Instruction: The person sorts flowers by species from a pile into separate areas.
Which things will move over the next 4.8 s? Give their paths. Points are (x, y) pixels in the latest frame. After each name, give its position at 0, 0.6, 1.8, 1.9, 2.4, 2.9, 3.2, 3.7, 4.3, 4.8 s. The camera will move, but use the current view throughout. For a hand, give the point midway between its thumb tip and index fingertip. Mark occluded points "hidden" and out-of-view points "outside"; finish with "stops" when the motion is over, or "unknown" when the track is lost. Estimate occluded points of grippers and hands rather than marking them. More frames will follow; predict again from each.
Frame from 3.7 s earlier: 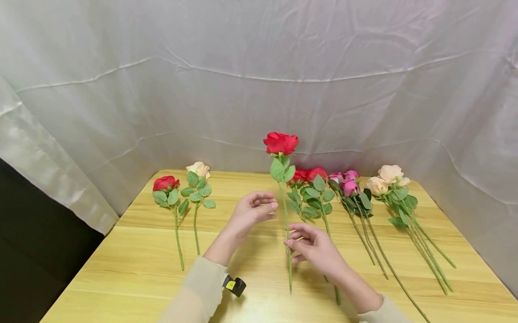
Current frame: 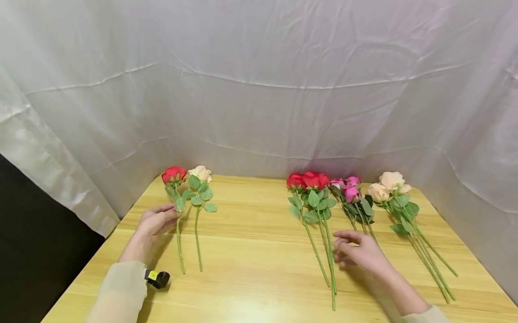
red rose: (178, 212) (196, 198) (282, 205) (282, 206) (284, 206) (286, 205) (298, 204) (323, 205) (316, 218) (309, 221)
left hand: (179, 208) (197, 196) (283, 204) (283, 205) (285, 206) (285, 207) (277, 205) (239, 200) (204, 206) (198, 213)
right hand: (335, 239) (336, 223) (284, 242) (283, 243) (285, 243) (289, 244) (299, 242) (323, 236) (323, 247) (318, 249)

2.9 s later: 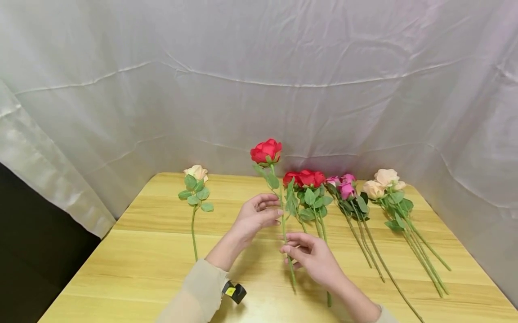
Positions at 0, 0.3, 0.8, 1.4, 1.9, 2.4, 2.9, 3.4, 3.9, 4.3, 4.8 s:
red rose: (282, 204) (294, 202) (319, 203) (312, 216) (305, 219) (305, 220) (296, 227) stops
left hand: (282, 205) (273, 203) (235, 199) (201, 206) (195, 213) stops
right hand: (286, 241) (295, 240) (319, 233) (319, 245) (314, 246) (314, 246) (313, 247) (315, 247) (315, 247) (312, 252) (313, 245)

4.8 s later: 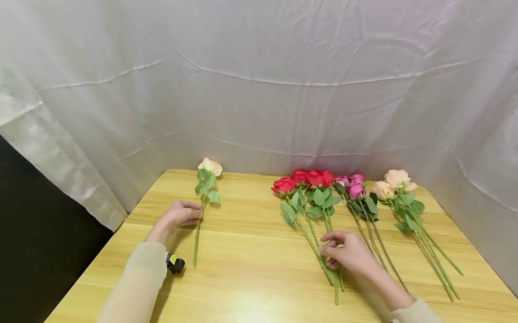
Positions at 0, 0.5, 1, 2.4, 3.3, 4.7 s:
pale peach rose: (203, 203) (213, 186) (257, 181) (303, 185) (375, 198) (395, 223)
left hand: (203, 212) (218, 199) (262, 199) (307, 204) (309, 218) (303, 235)
right hand: (320, 245) (332, 218) (301, 223) (308, 224) (385, 232) (400, 252)

